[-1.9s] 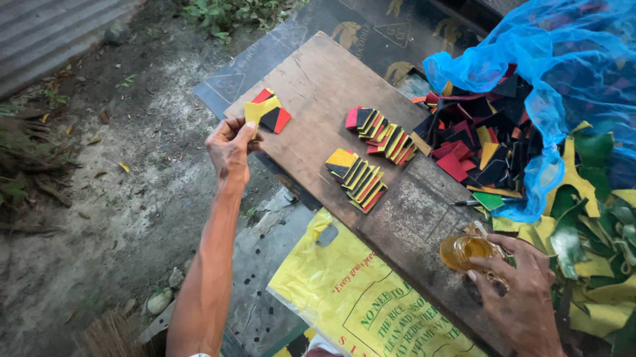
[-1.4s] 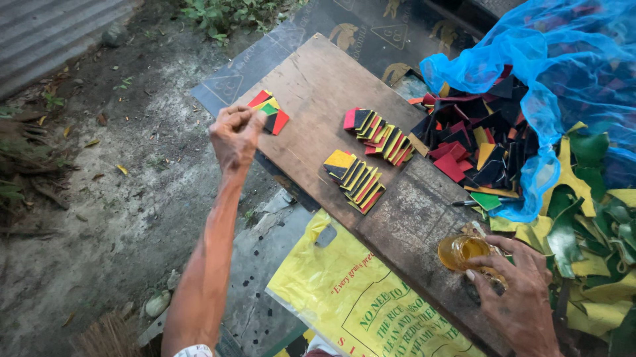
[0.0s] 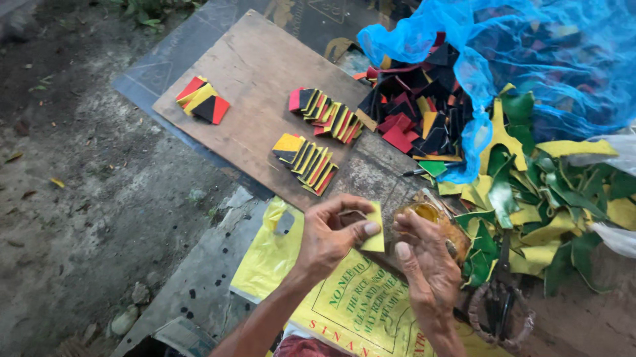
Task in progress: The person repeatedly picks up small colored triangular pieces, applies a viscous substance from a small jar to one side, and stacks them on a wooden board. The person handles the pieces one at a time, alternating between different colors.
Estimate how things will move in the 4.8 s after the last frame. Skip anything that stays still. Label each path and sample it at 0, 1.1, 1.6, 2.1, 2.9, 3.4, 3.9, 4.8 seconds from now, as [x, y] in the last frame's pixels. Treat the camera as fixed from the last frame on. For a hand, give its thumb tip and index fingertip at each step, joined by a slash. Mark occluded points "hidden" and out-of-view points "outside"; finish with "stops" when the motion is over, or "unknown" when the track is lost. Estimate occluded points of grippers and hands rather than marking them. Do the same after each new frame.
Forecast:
yellow and green wedge piece: [374, 228] [384, 223] [384, 224] [382, 219] [298, 151] stops
left hand: [375, 227]/[371, 206] [380, 234]/[382, 206] [379, 235]/[382, 207] [382, 229]/[379, 200] [291, 152]/[299, 143] [265, 144]/[271, 133] [225, 126]/[207, 107] [227, 125]/[215, 111]
right hand: [402, 248]/[411, 213] [396, 260]/[396, 237] [402, 266]/[399, 231] [391, 260]/[394, 224] [444, 244]/[438, 221] [441, 251]/[428, 218] [452, 246]/[438, 229] [433, 243]/[428, 228]

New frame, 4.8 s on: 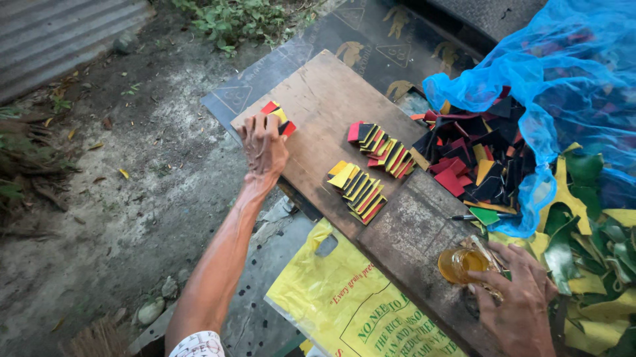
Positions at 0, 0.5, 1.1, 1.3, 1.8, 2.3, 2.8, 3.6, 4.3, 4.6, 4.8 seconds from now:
red and black tapered piece: [286, 128] [360, 200] [426, 247] [445, 263] [447, 261] [442, 256] [436, 251] [393, 196] [339, 168] stops
left hand: [286, 138]/[279, 124] [353, 202]/[359, 197] [411, 257]/[413, 241] [434, 276]/[442, 250] [442, 275]/[449, 246] [436, 267]/[443, 240] [430, 259]/[436, 234] [388, 216]/[387, 196] [339, 174]/[342, 165] [339, 172]/[338, 167] [294, 136]/[285, 125]
right hand: [474, 291]/[471, 273] [475, 288]/[478, 275] [478, 292]/[490, 268] [452, 290]/[469, 257] [454, 291]/[460, 263] [447, 294]/[453, 269] [445, 297]/[451, 281] [472, 295]/[463, 280] [494, 299]/[477, 278] [487, 295]/[476, 277] [482, 296]/[478, 276]

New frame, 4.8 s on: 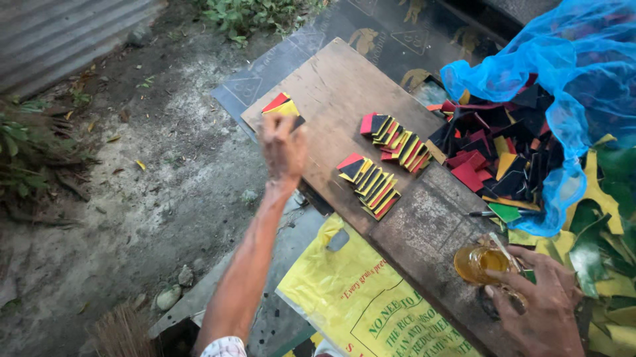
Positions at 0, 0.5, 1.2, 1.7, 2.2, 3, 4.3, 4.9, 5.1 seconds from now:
yellow and green triangular piece: [286, 109] [286, 109] [286, 109] [281, 118] [313, 144] [296, 127] [446, 254] [447, 249] [446, 244]
left hand: [303, 130]/[294, 119] [286, 126]/[278, 114] [281, 121]/[278, 117] [284, 119]/[281, 117] [303, 152]/[298, 142] [292, 134]/[294, 122] [437, 270]/[443, 233] [434, 262]/[445, 229] [432, 256]/[441, 226]
right hand: [496, 295]/[492, 274] [497, 293]/[491, 274] [494, 292]/[491, 276] [493, 289]/[497, 274] [492, 287]/[526, 242] [499, 284]/[548, 239] [459, 283]/[458, 250] [452, 292]/[453, 269] [455, 296]/[451, 274]

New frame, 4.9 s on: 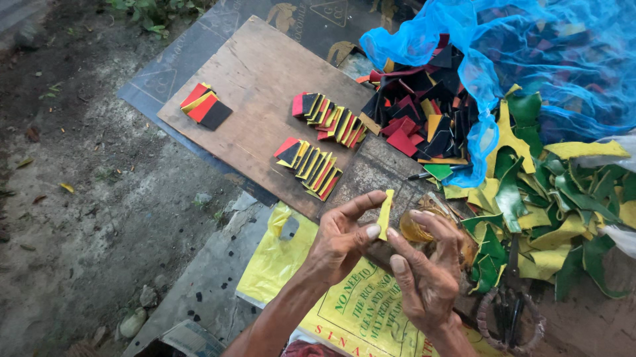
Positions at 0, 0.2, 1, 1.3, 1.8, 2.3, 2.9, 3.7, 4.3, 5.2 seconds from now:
yellow and green triangular piece: [385, 215] [384, 211] [382, 213] [352, 191] [310, 160] [293, 147] stops
red and black rectangular piece: [210, 112] [210, 112] [210, 112] [210, 112] [210, 112] [210, 112] [210, 112] [210, 111] [271, 152] [382, 228]
left hand: [376, 230]/[384, 197] [374, 225]/[381, 194] [378, 230]/[380, 194] [344, 208]/[338, 179] [302, 175]/[298, 154] [288, 155]/[290, 144] [288, 156]/[292, 151] [219, 121]/[204, 107] [265, 153]/[271, 149] [395, 247]/[385, 225]
right hand: [394, 255]/[392, 233] [397, 259]/[391, 238] [396, 259]/[394, 218] [415, 257]/[405, 242] [454, 261]/[433, 222] [451, 249]/[435, 237] [447, 250]/[437, 234] [438, 251]/[432, 235] [436, 243]/[437, 233] [396, 231]/[423, 192]

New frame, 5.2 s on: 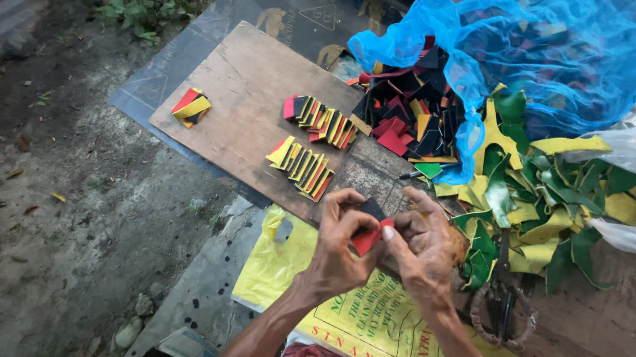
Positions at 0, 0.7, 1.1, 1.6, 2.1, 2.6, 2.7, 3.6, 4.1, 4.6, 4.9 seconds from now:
red and black rectangular piece: [371, 225] [378, 226] [378, 226] [372, 218] [373, 221] [276, 149] stops
yellow and green strip piece: [193, 108] [193, 108] [193, 108] [193, 108] [193, 108] [193, 108] [193, 108] [193, 108] [190, 109] [176, 121] [169, 105]
left hand: [385, 243]/[375, 222] [379, 242]/[383, 213] [380, 240]/[383, 213] [372, 229]/[376, 204] [370, 233]/[377, 208] [276, 149]/[278, 140] [276, 148]/[278, 140] [191, 117]/[175, 95] [191, 118]/[181, 100] [183, 129]/[180, 125] [183, 127]/[182, 118]
right hand: [386, 228]/[411, 187] [399, 241]/[406, 210] [400, 247]/[401, 216] [393, 252]/[392, 232] [393, 251]/[389, 218] [444, 249]/[427, 236] [444, 248]/[427, 233] [433, 247]/[426, 234] [430, 248]/[426, 234] [427, 243]/[441, 218] [428, 242]/[444, 198]

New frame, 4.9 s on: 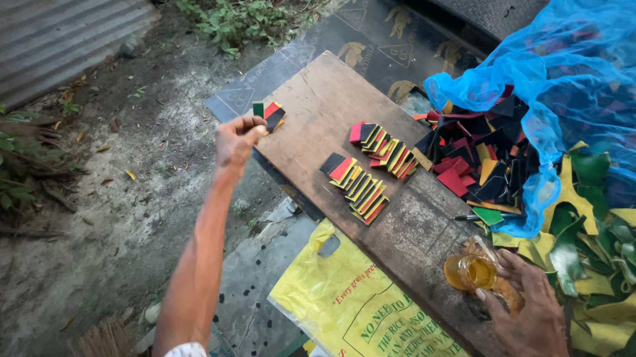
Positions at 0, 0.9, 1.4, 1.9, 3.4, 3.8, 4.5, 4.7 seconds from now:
yellow and green strip piece: [258, 113] [297, 137] [390, 251] [419, 262] [453, 262] [479, 295] [483, 338] [477, 329]
left hand: [262, 133]/[262, 125] [288, 154]/[293, 141] [388, 240]/[388, 228] [416, 255]/[419, 238] [440, 271]/[446, 237] [458, 301]/[465, 263] [467, 343]/[476, 298] [461, 331]/[467, 285]
right hand: [481, 293]/[506, 250] [496, 282]/[528, 256] [439, 289]/[459, 261] [441, 280]/[446, 246] [467, 315]/[473, 292] [486, 315]/[489, 276] [495, 338]/[503, 301] outside/[486, 330]

